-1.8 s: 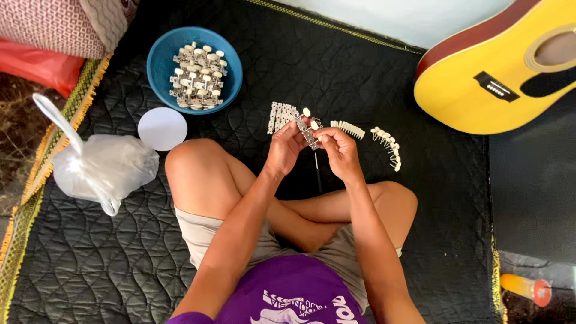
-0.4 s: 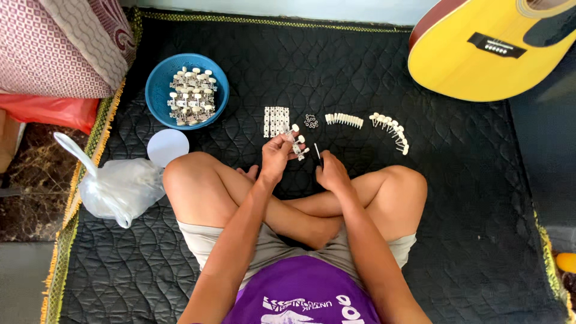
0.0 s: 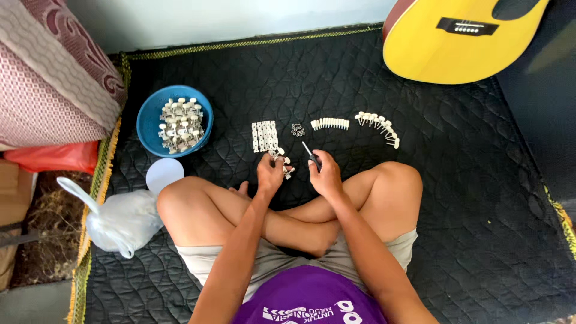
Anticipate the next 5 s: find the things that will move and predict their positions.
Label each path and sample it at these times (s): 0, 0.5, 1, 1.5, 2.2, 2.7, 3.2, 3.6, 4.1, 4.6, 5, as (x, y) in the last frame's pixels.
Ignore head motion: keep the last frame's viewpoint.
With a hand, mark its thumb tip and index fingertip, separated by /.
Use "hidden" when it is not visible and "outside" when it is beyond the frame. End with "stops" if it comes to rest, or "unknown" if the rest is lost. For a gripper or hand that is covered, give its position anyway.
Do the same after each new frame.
black-handled screwdriver: (312, 157) (306, 160) (306, 164) (300, 167) (300, 172) (300, 169) (301, 170) (297, 170) (302, 168) (306, 168) (307, 171)
left hand: (283, 156)/(279, 162) (287, 159)/(286, 161) (284, 159)/(283, 151) (285, 159)/(286, 148) (286, 162)/(292, 151) (291, 160)/(295, 153) (291, 162)/(297, 157) (293, 163)/(298, 158) (289, 160)/(296, 153) (290, 159)/(296, 152) (295, 162)/(301, 156)
right hand: (311, 162)/(312, 151) (305, 163)/(307, 157) (305, 166)/(306, 159) (298, 169)/(298, 163) (301, 169)/(295, 172) (301, 169)/(296, 167) (301, 174)/(298, 170) (302, 173)/(293, 165) (309, 163)/(304, 173) (306, 172)/(306, 163) (313, 173)/(314, 181)

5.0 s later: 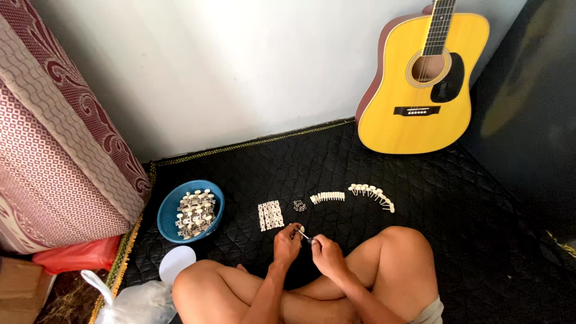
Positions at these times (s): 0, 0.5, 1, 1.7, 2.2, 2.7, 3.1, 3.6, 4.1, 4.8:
right hand: (316, 242)/(318, 250) (314, 239)/(318, 249) (314, 230)/(310, 225) (309, 236)/(309, 231) (311, 233)/(312, 230) (311, 233)/(313, 229) (311, 236)/(312, 228) (310, 234)/(310, 231) (313, 234)/(312, 234) (311, 240)/(309, 234)

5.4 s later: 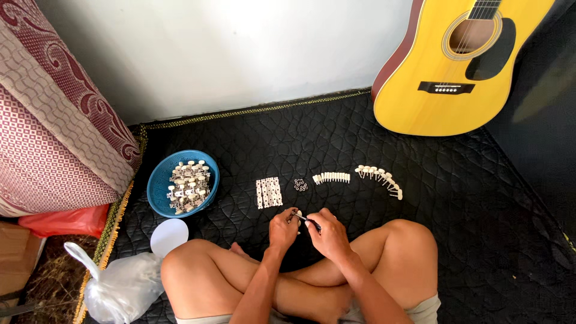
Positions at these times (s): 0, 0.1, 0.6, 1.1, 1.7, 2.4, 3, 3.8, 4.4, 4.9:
metal three-peg guitar tuner plate: (293, 217) (293, 218) (293, 216) (294, 219) (294, 219) (294, 219) (302, 226) (304, 237) (302, 232) (303, 232)
black-handled screwdriver: (309, 221) (309, 221) (309, 221) (310, 221) (311, 221) (327, 210) hidden hidden hidden hidden
left hand: (296, 216)/(297, 209) (296, 216)/(298, 210) (295, 215)/(296, 209) (298, 216)/(297, 209) (299, 219)/(299, 212) (300, 216)/(298, 211) (307, 219)/(306, 213) (305, 227)/(307, 219) stops
right hand: (308, 223)/(308, 218) (308, 222)/(307, 219) (310, 225)/(307, 219) (312, 224)/(309, 219) (311, 224)/(310, 220) (328, 213)/(326, 209) (313, 211)/(312, 207) (302, 220)/(301, 217) (308, 220)/(303, 215) (309, 215)/(305, 211)

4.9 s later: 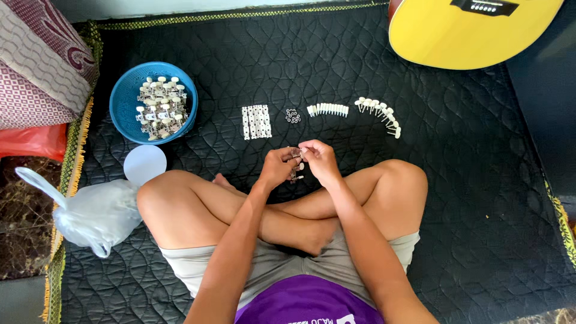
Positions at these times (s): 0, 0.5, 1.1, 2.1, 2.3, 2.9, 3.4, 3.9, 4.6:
metal three-peg guitar tuner plate: (294, 167) (294, 166) (293, 163) (304, 162) (306, 167) (300, 158) (299, 155) (297, 154) (300, 162)
tuning key with cream knob: hidden (302, 154) (301, 153) (312, 155) (315, 161) (307, 147) (304, 143) (302, 141) (307, 150)
white tuner string post: hidden hidden hidden (301, 144) (312, 135) (337, 114) (317, 112) (316, 112) hidden
small metal tuner gear: (300, 151) (307, 148) (300, 122) hidden hidden hidden hidden hidden hidden
left hand: (301, 160)/(300, 151) (299, 159)/(300, 151) (300, 157)/(302, 149) (309, 158)/(310, 151) (312, 165)/(314, 157) (304, 152)/(306, 146) (301, 149)/(303, 142) (299, 150)/(301, 141) (303, 155)/(304, 150)
right hand: (302, 149)/(298, 145) (306, 145)/(306, 140) (303, 124)/(304, 124) (305, 143)/(302, 146) (305, 147)/(302, 148) (331, 115)/(331, 109) (316, 112)/(319, 109) (314, 112)/(317, 110) (306, 150)/(303, 145)

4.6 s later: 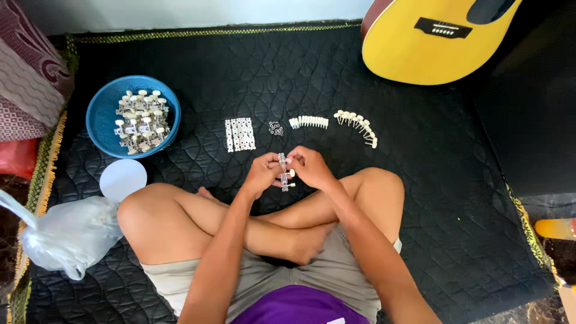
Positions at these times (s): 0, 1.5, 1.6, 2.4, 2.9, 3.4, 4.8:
metal three-peg guitar tuner plate: (284, 173) (278, 169) (278, 169) (279, 168) (278, 169) (280, 168) (270, 152)
tuning key with cream knob: (290, 160) (378, 127) (376, 127) (373, 125) (372, 126) (372, 126) (361, 126)
left hand: (287, 166)/(287, 160) (284, 164)/(284, 156) (284, 165)/(284, 156) (284, 164)/(284, 155) (283, 164)/(284, 155) (283, 164)/(284, 155) (273, 159)/(273, 148)
right hand: (289, 161)/(286, 156) (377, 128)/(378, 124) (374, 128)/(375, 124) (371, 126)/(368, 122) (373, 128)/(370, 124) (372, 128)/(369, 124) (304, 156)/(302, 151)

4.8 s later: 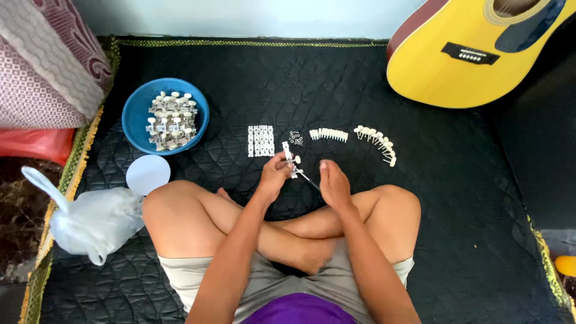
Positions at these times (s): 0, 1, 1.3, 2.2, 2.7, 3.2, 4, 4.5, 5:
black-handled screwdriver: (318, 188) (297, 176) stops
right hand: (325, 166)/(323, 161) (298, 180)/(296, 170) (297, 180)/(297, 171) (298, 181)/(296, 173) (302, 180)/(294, 178) (296, 186)/(295, 178) (306, 175)/(292, 185) (306, 181)/(296, 186) (305, 183)/(296, 185)

